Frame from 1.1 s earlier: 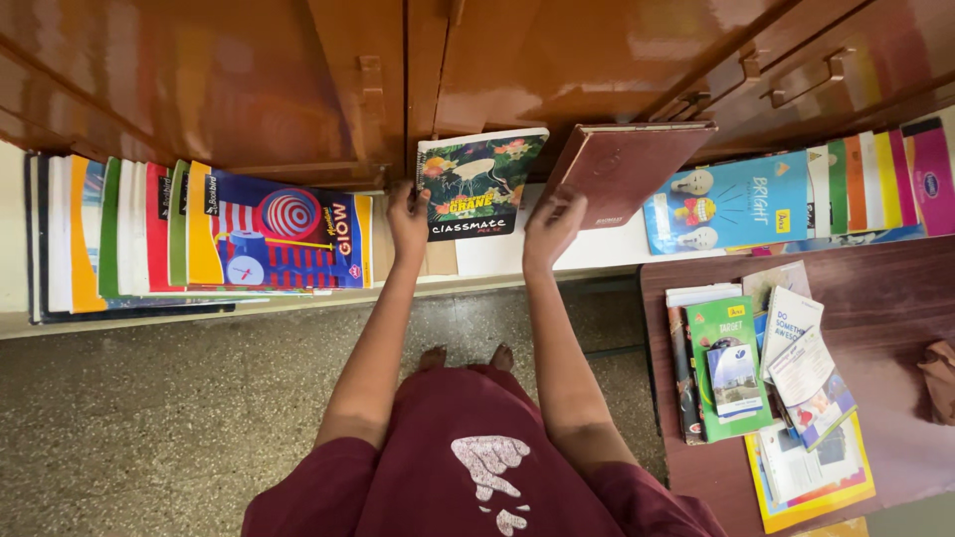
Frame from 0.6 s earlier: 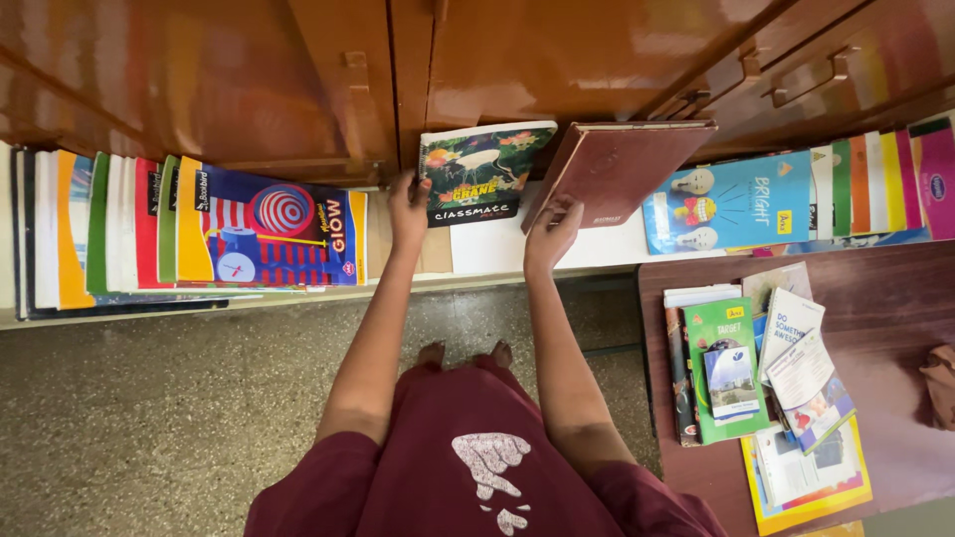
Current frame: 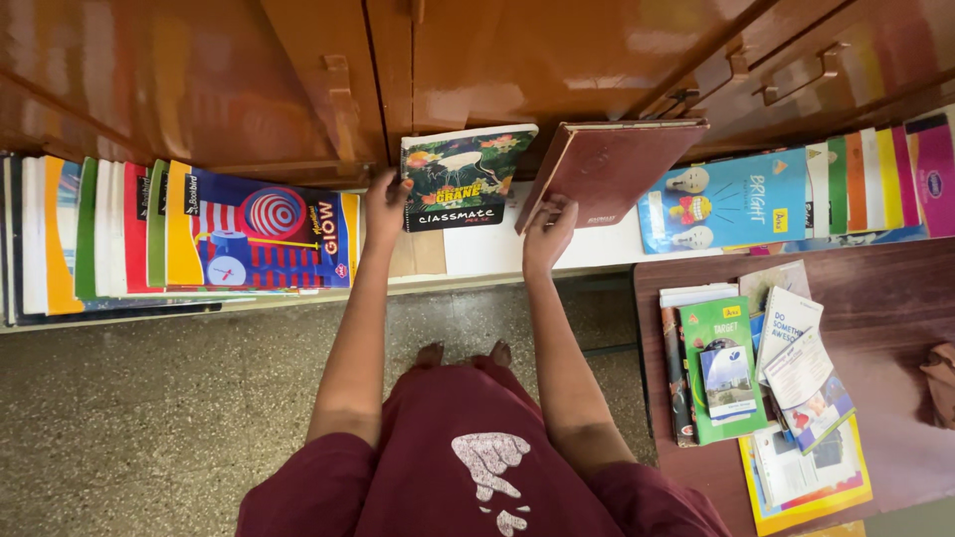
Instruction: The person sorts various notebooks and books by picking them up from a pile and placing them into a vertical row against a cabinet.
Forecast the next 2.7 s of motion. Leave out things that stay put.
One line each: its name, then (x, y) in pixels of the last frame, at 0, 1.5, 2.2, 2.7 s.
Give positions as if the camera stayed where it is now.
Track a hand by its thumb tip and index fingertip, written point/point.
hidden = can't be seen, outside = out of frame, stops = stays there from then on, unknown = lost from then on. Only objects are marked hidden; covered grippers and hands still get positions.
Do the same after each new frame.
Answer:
dark floral Classmate spiral notebook: (461, 178) (372, 157) (372, 157) hidden
maroon hardcover book: (609, 172) (528, 155) stops
left hand: (412, 179)/(404, 170) (733, 334)/(760, 303) (865, 414)/(903, 394) (889, 442)/(923, 434)
right hand: (548, 209)/(552, 200) (754, 340)/(789, 328) (903, 439)/(944, 440) (870, 474)/(920, 519)

